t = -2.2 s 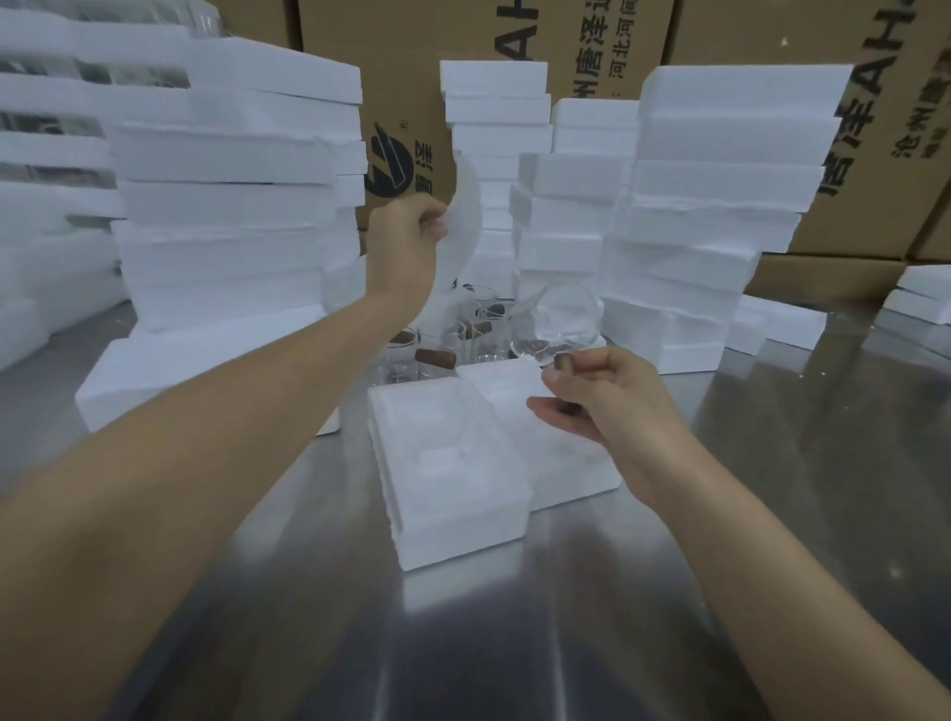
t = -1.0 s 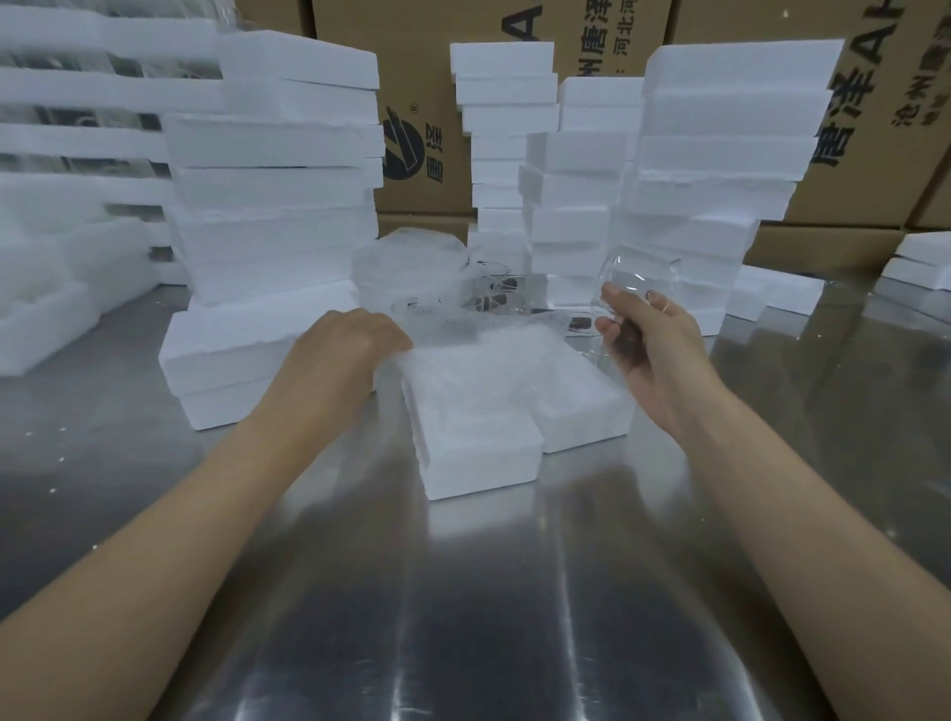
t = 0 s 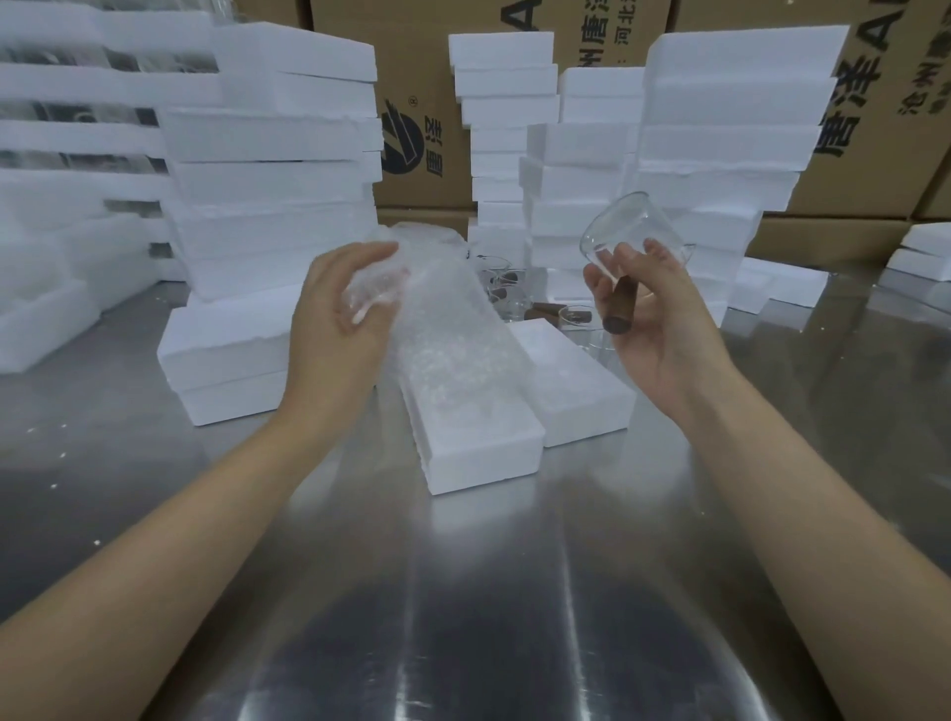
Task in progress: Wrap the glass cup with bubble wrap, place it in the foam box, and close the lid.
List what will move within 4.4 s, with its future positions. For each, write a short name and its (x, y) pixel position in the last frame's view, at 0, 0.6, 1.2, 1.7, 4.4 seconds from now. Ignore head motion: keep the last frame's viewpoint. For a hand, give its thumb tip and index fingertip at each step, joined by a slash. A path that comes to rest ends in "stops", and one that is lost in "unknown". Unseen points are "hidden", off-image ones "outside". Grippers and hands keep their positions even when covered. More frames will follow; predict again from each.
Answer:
glass cup with wooden handle: (632, 245) (562, 254) (493, 343) (503, 292) (434, 277)
bubble wrap pouch: (446, 327) (442, 336) (428, 297) (433, 293) (486, 277)
left hand: (392, 291)/(401, 244) (363, 283)/(364, 285) (428, 276)/(437, 297) (470, 318)/(460, 304) (421, 267)/(419, 281)
right hand: (617, 248)/(643, 239) (615, 256)/(513, 268) (471, 368)/(479, 311) (499, 307)/(504, 312) (589, 280)/(590, 234)

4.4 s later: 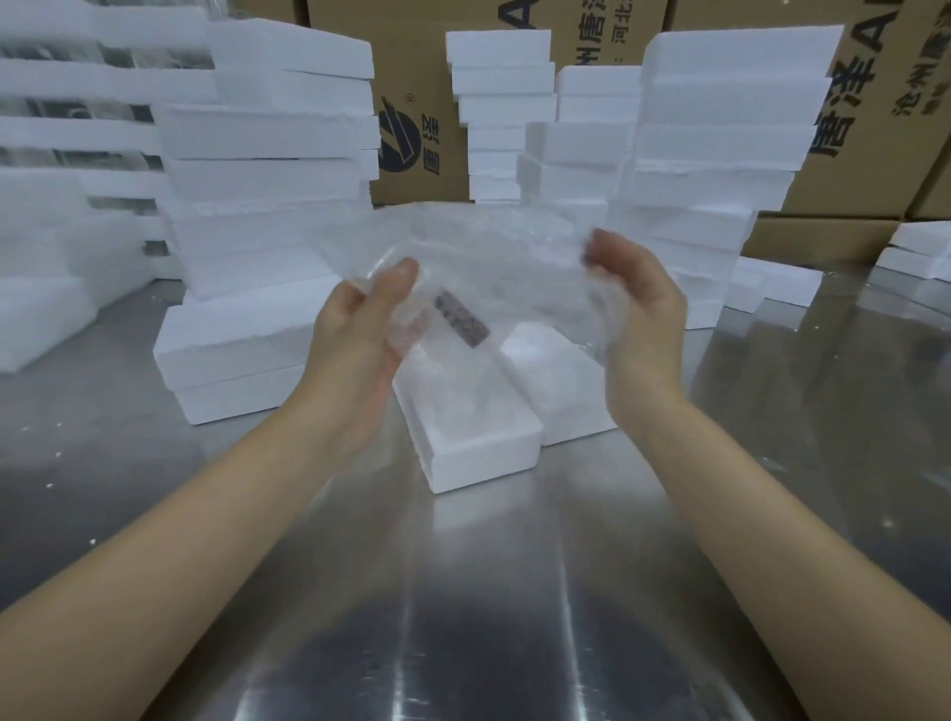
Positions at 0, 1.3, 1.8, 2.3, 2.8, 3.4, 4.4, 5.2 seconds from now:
glass cup with wooden handle: (431, 275) (476, 317) (486, 314) (482, 317) (499, 316) (449, 339) (464, 362) (457, 344)
bubble wrap pouch: (483, 275) (506, 290) (492, 306) (482, 312) (499, 301) (449, 336) (464, 365) (462, 344)
left hand: (419, 265)/(416, 279) (491, 322)/(478, 296) (502, 330)/(479, 289) (507, 342)/(482, 297) (518, 331)/(501, 282) (406, 322)/(429, 260) (451, 331)/(485, 304) (471, 372)/(483, 316)
right hand: (585, 279)/(587, 233) (525, 314)/(515, 316) (517, 298)/(504, 288) (515, 307)/(487, 317) (489, 319)/(468, 291) (420, 371)/(435, 281) (464, 361)/(459, 327) (464, 352)/(471, 300)

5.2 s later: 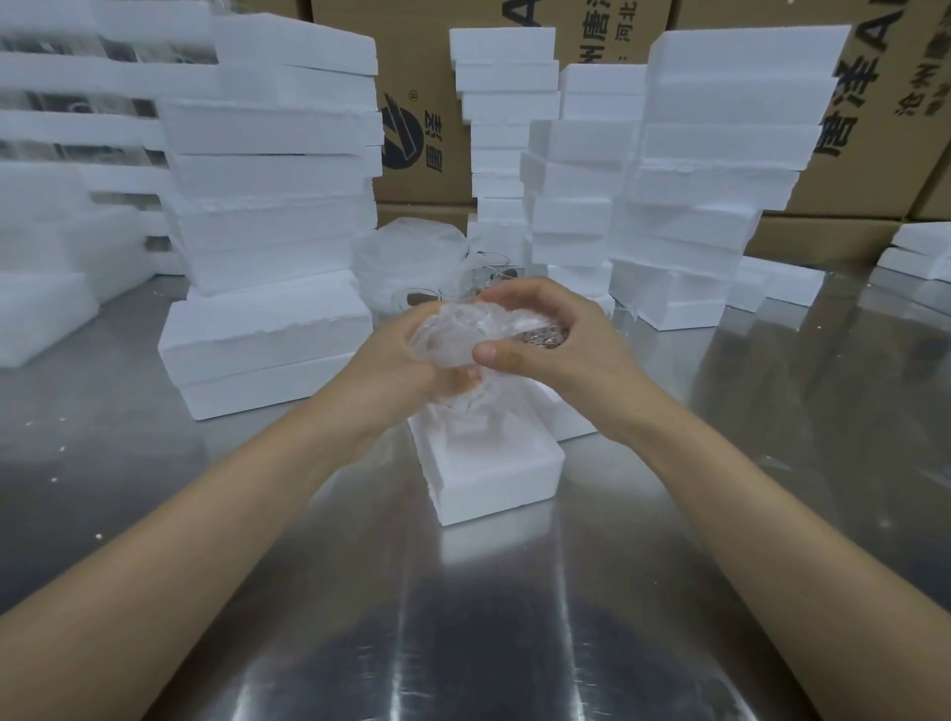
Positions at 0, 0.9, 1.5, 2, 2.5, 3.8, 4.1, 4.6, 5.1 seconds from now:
glass cup with wooden handle: (464, 342) (460, 352) (425, 327) (428, 327) (423, 388) (448, 386) (457, 389) (487, 375) (474, 382)
bubble wrap pouch: (468, 342) (466, 355) (424, 317) (426, 317) (426, 388) (465, 385) (475, 386) (499, 372) (478, 379)
white foam box base: (486, 449) (486, 449) (479, 452) (492, 482) (429, 443) (485, 427) stops
white foam box lid: (568, 412) (568, 412) (568, 412) (568, 412) (568, 412) (568, 412) (623, 376) (597, 203) (501, 280)
left hand: (476, 370)/(489, 313) (427, 347)/(442, 337) (400, 326)/(418, 311) (412, 324)/(420, 305) (423, 383)/(401, 376) (475, 372)/(493, 303) (493, 389)/(504, 322) (526, 374)/(503, 311) (446, 325)/(390, 221)
right hand: (471, 349)/(478, 298) (442, 356)/(471, 292) (487, 415)/(468, 409) (543, 404)/(482, 422) (494, 436)/(476, 421) (509, 348)/(533, 367) (579, 386)/(570, 372) (617, 220)/(647, 190) (628, 240)/(594, 241)

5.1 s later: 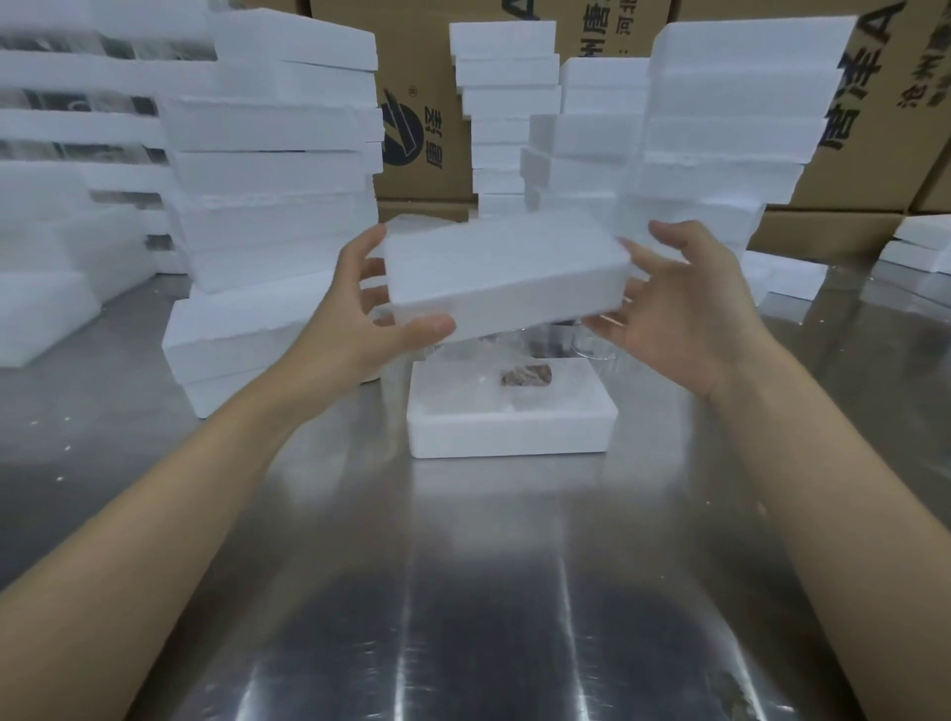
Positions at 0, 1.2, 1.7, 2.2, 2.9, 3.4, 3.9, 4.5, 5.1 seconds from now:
white foam box base: (511, 409) (513, 427) (393, 249) (251, 281) (256, 290) (250, 280) stops
white foam box lid: (505, 275) (514, 363) (375, 179) (226, 225) (243, 231) (239, 223) stops
white foam box base: (582, 137) (582, 137) (582, 137) (582, 137) (582, 137) (582, 137) (582, 137) (563, 74) (489, 348)
left hand: (451, 321)/(393, 217) (442, 436)/(433, 316) (340, 300)/(278, 140) (231, 296)/(183, 210) (223, 239)/(117, 201) (201, 209)/(81, 193) (488, 373)/(463, 401) (481, 369)/(459, 396) (524, 363)/(514, 362)
right hand: (633, 234)/(598, 235) (584, 353)/(557, 319) (595, 280)/(587, 258) (547, 350)/(531, 331) (543, 353)/(526, 335) (542, 356)/(524, 339) (594, 249)/(589, 191) (564, 116)/(601, 92) (547, 385)/(559, 327)

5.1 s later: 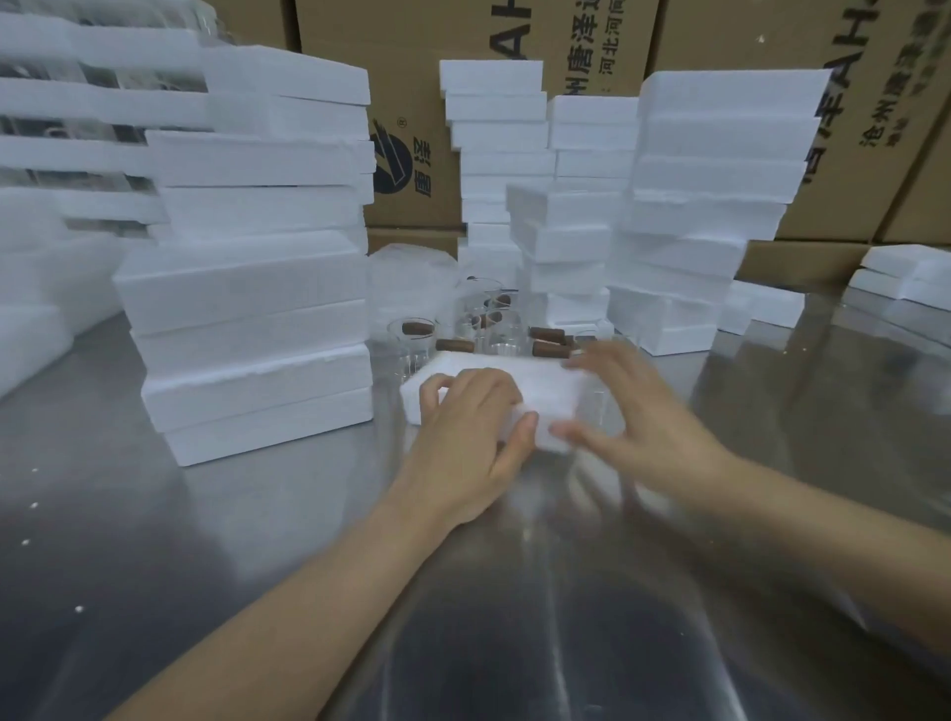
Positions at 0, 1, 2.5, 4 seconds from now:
white foam box base: (498, 397) (534, 446) (449, 450) (513, 432)
white foam box lid: (562, 204) (550, 210) (662, 464) (662, 464)
glass cup with wooden handle: (591, 354) (591, 354) (591, 354) (556, 337)
left hand: (530, 407)/(516, 402) (519, 406)/(504, 445) (564, 410)/(532, 429) (497, 383)/(488, 393)
right hand: (553, 428)/(560, 366) (534, 221)/(552, 194) (615, 371)/(620, 336) (538, 379)/(575, 349)

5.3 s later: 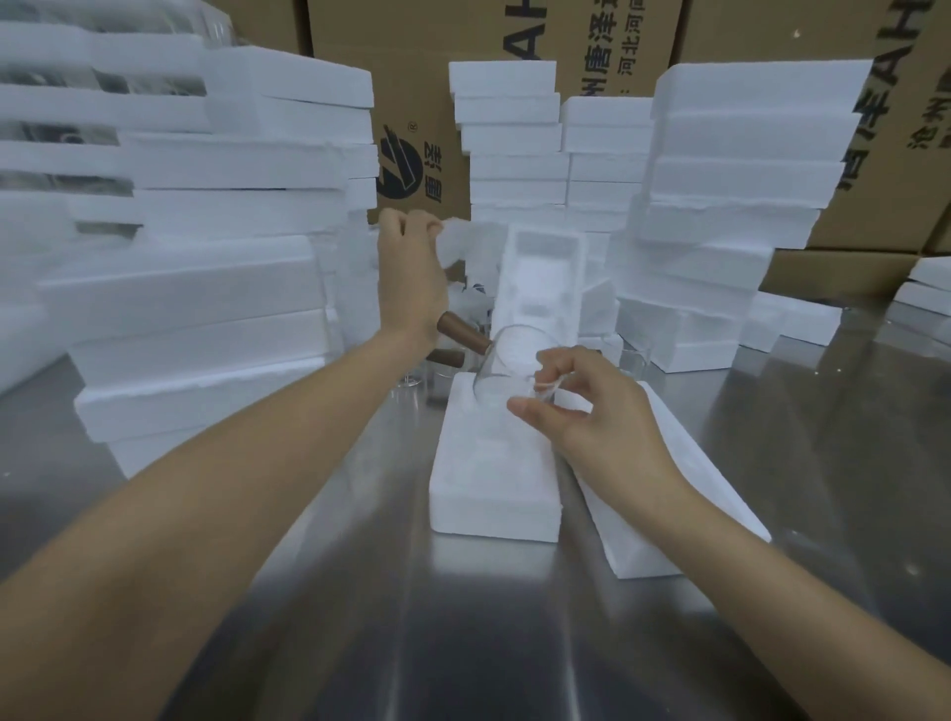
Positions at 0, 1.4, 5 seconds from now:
glass cup with wooden handle: (516, 369) (541, 442) hidden
bubble wrap pouch: (431, 260) (446, 374) (583, 387)
left hand: (426, 228)/(442, 230) (432, 367)/(413, 372) (645, 571)/(659, 540)
right hand: (511, 398)/(539, 387) (548, 395)/(565, 414) unknown

